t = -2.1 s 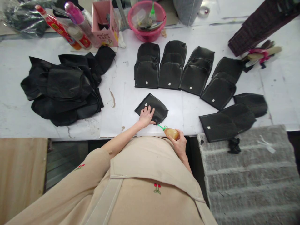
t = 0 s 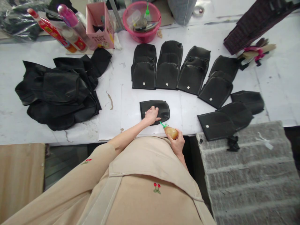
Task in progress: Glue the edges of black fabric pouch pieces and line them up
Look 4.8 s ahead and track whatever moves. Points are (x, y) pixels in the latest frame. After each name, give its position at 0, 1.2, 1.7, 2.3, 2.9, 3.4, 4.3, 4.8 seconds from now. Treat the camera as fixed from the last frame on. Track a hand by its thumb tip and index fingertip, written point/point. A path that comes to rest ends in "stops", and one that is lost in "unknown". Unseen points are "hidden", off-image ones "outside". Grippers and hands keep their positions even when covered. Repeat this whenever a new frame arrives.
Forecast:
amber glue bottle with green nozzle: (171, 132) (157, 132) (155, 132) (191, 134) (216, 139) (218, 139) (257, 135) (172, 118)
black fabric pouch piece: (155, 112) (156, 112) (156, 113) (160, 117) (186, 92) (188, 96) stops
left hand: (160, 118)/(157, 111) (143, 114)/(141, 114) (142, 115)/(141, 116) (152, 118)/(154, 113) (182, 98)/(182, 91) (186, 107)/(184, 101) (179, 120)/(175, 121) (104, 110)/(103, 107)
right hand: (168, 133)/(174, 129) (154, 134)/(160, 128) (156, 132)/(158, 130) (197, 136)/(193, 132) (224, 143)/(216, 138) (225, 141)/(217, 138) (269, 138)/(251, 127) (177, 117)/(172, 115)

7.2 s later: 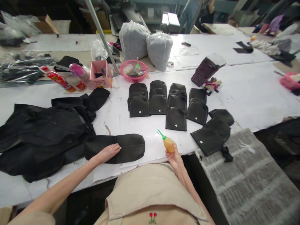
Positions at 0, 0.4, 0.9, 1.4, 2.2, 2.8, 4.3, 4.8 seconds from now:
amber glue bottle with green nozzle: (168, 144) (169, 144) (175, 144) (176, 143) (170, 140) (180, 139) (162, 135) (161, 136)
black fabric pouch piece: (120, 149) (119, 148) (133, 144) (139, 140) (139, 140) (147, 132) (142, 143) (143, 143)
left hand: (118, 151)/(120, 152) (113, 150)/(116, 152) (120, 143)/(121, 143) (137, 127)/(136, 127) (139, 129)/(140, 124) (138, 127)/(135, 132) (150, 141)/(148, 132) (150, 141)/(148, 132)
right hand: (172, 142)/(170, 143) (173, 143)/(170, 144) (180, 142)/(177, 143) (180, 141)/(177, 142) (173, 138)/(171, 139) (184, 137)/(180, 138) (160, 137)/(165, 132) (158, 137)/(162, 131)

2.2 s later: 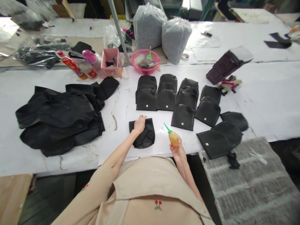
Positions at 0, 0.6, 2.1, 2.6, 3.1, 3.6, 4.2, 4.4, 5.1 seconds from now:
amber glue bottle with green nozzle: (173, 138) (185, 138) (167, 132) (165, 133) (165, 131) (165, 131) (166, 137) (166, 139) (166, 146)
black fabric pouch piece: (142, 133) (152, 127) (146, 137) stops
left hand: (144, 122)/(146, 118) (143, 121)/(140, 126) (153, 136)/(153, 127) stops
right hand: (177, 137)/(175, 137) (189, 137)/(185, 137) (164, 133)/(169, 129) (162, 133)/(166, 128) (162, 132)/(166, 127) (162, 132)/(167, 128) (162, 138)/(167, 133) (163, 140)/(168, 135) (163, 146)/(169, 141)

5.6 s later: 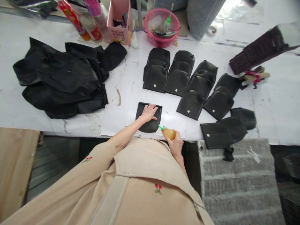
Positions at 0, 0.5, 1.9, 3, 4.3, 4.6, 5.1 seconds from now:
amber glue bottle with green nozzle: (169, 134) (169, 135) (168, 140) (173, 138) (173, 139) (171, 140) (169, 140)
left hand: (156, 118)/(157, 109) (154, 129)/(157, 117) (152, 129)/(156, 118) (161, 123)/(159, 115) (158, 125)/(160, 113) (159, 124)/(160, 113) (155, 128)/(158, 115)
right hand: (166, 134)/(172, 130) (165, 135)/(172, 131) (165, 141)/(171, 136) (171, 139)/(178, 136) (170, 139)/(176, 136) (168, 140)/(175, 137) (167, 141)/(173, 137)

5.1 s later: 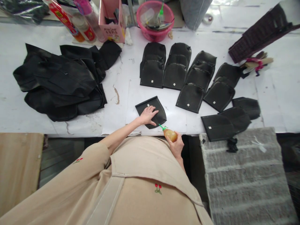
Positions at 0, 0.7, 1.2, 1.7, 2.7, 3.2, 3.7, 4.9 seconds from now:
amber glue bottle with green nozzle: (170, 135) (164, 136) (161, 137) (162, 137) (177, 134) (175, 136) (171, 135) (168, 137)
left hand: (155, 124)/(158, 111) (153, 125)/(157, 112) (153, 125)/(157, 112) (153, 125)/(157, 112) (159, 120)/(157, 106) stops
right hand: (167, 136)/(174, 132) (162, 138)/(168, 133) (158, 139)/(165, 133) (159, 138)/(165, 133) (178, 136)/(179, 136) (173, 138)/(179, 136) (168, 136)/(175, 133) (165, 137)/(172, 134)

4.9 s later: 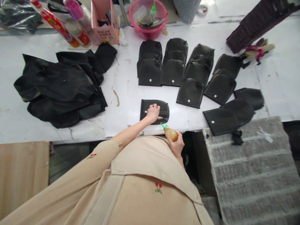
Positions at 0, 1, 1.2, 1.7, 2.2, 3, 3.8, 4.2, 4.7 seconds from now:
amber glue bottle with green nozzle: (171, 134) (161, 134) (159, 134) (154, 132) (152, 131) (209, 137) (234, 138) (234, 135) (233, 130)
black fabric pouch piece: (155, 112) (155, 112) (155, 112) (155, 112) (154, 114) (153, 117) (169, 111) (172, 113) (176, 113)
left hand: (163, 118)/(158, 108) (158, 116)/(156, 109) (149, 111)/(149, 108) (141, 113)/(140, 114) (141, 114)/(140, 116) (143, 118)/(144, 114) (165, 113)/(163, 107) (168, 114)/(167, 108) (173, 114)/(171, 108)
right hand: (168, 135)/(175, 131) (157, 136)/(164, 131) (155, 135)/(162, 130) (151, 133)/(158, 128) (150, 133)/(156, 127) (214, 140)/(208, 134) (242, 141)/(232, 138) (244, 138)/(233, 136) (240, 132)/(233, 132)

